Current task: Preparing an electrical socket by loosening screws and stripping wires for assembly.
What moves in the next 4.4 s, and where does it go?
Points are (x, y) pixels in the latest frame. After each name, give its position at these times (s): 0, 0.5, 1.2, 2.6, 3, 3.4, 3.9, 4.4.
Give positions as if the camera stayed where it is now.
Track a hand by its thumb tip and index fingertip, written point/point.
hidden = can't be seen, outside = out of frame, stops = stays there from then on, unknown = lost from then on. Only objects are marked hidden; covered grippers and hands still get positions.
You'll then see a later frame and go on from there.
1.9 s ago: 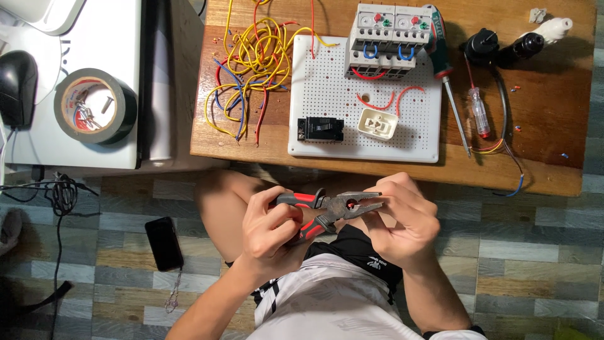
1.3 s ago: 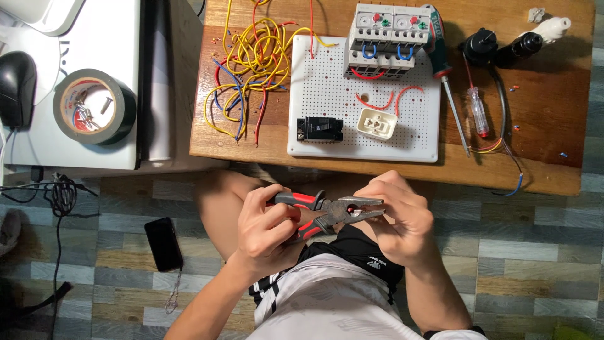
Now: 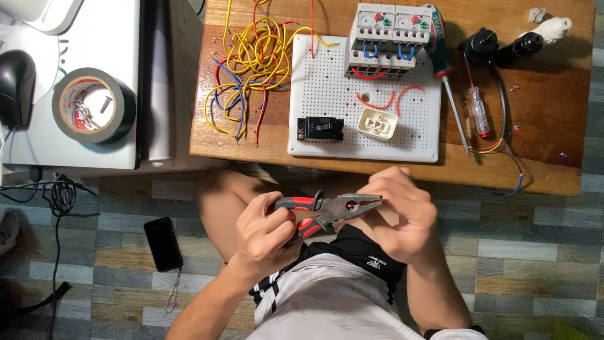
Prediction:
red and gray combination pliers: (327, 210) (328, 208) (327, 212) (316, 197) (274, 113) (260, 91) (274, 97) (275, 91)
short red wire: (352, 205) (352, 201) (352, 209) (359, 195) (370, 185) (378, 185) (381, 182) (373, 189)
left hand: (299, 215)/(291, 236) (304, 219)/(295, 235) (299, 215)/(289, 237) (303, 207)/(293, 228) (281, 148)/(258, 165) (265, 127)/(245, 134) (281, 126)/(261, 140) (281, 129)/(268, 130)
right hand: (353, 205)/(349, 208) (357, 201)/(355, 206) (352, 209)/(346, 220) (358, 194)/(350, 207) (373, 188)/(359, 193) (374, 189)/(363, 186) (378, 187)/(367, 180) (366, 193)/(364, 189)

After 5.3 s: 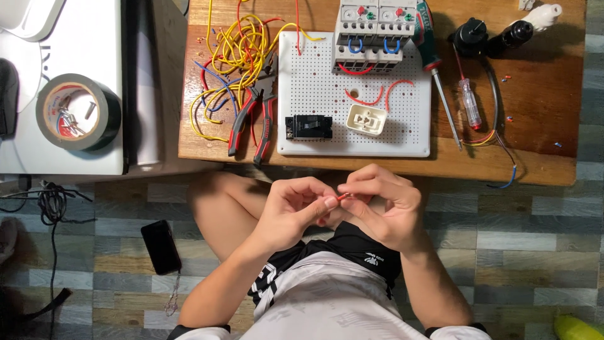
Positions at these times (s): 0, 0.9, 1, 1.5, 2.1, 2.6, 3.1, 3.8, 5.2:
short red wire: (342, 196) (338, 201) (338, 201) (339, 200) (336, 205) (336, 208) (339, 210) (335, 199) (330, 206)
left hand: (336, 200)/(337, 201) (338, 208)/(336, 214) (339, 208)/(338, 212) (333, 201)/(335, 200) (333, 208)/(330, 216) (331, 218)/(330, 221) (334, 207)/(331, 213) (330, 196)/(334, 197) (332, 215)/(341, 199)
right hand: (337, 200)/(339, 192) (344, 203)/(337, 200) (347, 202)/(337, 199) (350, 197)/(347, 187) (340, 198)/(343, 198) (345, 202)/(338, 205) (346, 204)/(343, 203) (340, 197)/(335, 195) (351, 191)/(351, 185)

